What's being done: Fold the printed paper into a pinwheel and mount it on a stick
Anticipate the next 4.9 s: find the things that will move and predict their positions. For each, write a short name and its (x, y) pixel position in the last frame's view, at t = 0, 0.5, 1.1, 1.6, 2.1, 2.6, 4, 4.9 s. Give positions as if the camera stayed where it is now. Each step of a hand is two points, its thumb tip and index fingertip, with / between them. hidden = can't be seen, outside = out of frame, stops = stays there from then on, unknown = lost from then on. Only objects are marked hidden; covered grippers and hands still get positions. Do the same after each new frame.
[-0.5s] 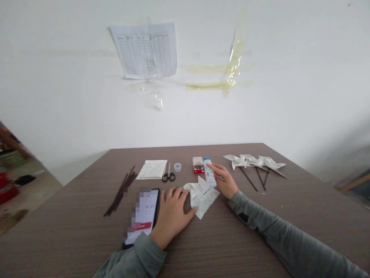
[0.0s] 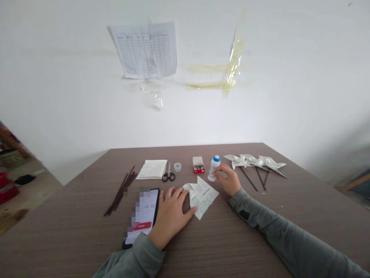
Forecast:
white glue bottle with blue top: (214, 168) (213, 170) (203, 163) (190, 157) (186, 158) stops
right hand: (211, 172)/(214, 174) (208, 174)/(217, 166) (199, 168)/(203, 161) (186, 161)/(191, 156) (184, 162)/(184, 157) (187, 164)/(184, 157) (200, 205)/(196, 202) (201, 197)/(198, 200)

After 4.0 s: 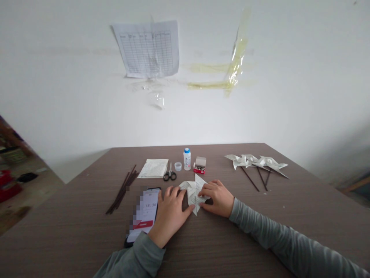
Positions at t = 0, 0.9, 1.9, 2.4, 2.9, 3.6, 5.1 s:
left hand: (188, 204)/(187, 191) (188, 207)/(189, 190) (191, 208)/(194, 191) (191, 209)/(195, 192) stops
right hand: (201, 204)/(197, 201) (202, 197)/(200, 200) stops

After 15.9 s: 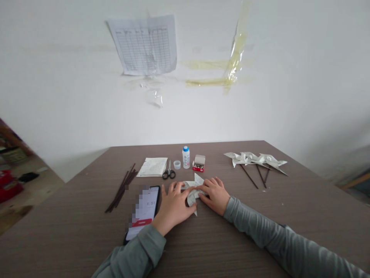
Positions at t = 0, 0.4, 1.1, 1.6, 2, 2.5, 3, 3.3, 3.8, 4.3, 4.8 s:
white glue bottle with blue top: (186, 158) (186, 158) (186, 158) (186, 158) (186, 158) (186, 158) (186, 158) (186, 158) (186, 158) (184, 157) (195, 160)
left hand: (193, 204)/(195, 189) (192, 204)/(193, 190) (190, 204)/(194, 191) (184, 205)/(194, 188) (181, 200)/(190, 184) (183, 199)/(188, 188) (183, 198)/(188, 188) stops
right hand: (199, 193)/(193, 191) (201, 193)/(195, 191) (202, 192)/(195, 194) (209, 188)/(198, 186) (211, 190)/(201, 189) (207, 190)/(203, 190) (208, 189)/(203, 191) (204, 178)/(196, 174) (193, 166)/(181, 160) (193, 165)/(178, 158) (205, 166)/(188, 161)

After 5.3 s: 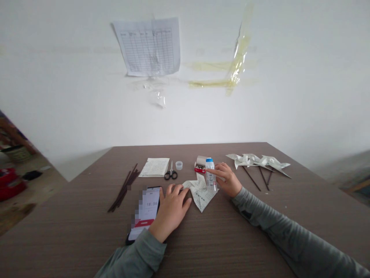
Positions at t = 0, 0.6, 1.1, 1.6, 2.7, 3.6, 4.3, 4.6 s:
white glue bottle with blue top: (210, 175) (213, 175) (207, 175) (203, 177) (204, 177) (213, 174) (211, 169) (211, 170)
left hand: (186, 198)/(189, 191) (189, 198)/(191, 191) (194, 202)/(192, 192) (195, 205)/(192, 192) (196, 206)/(193, 193) (192, 205)/(191, 191) stops
right hand: (216, 174)/(202, 171) (213, 175)/(205, 165) (200, 182)/(205, 183) (199, 184)/(205, 186) (198, 186)/(204, 186) (213, 174)/(207, 165) (214, 172)/(206, 169) (213, 174)/(210, 174)

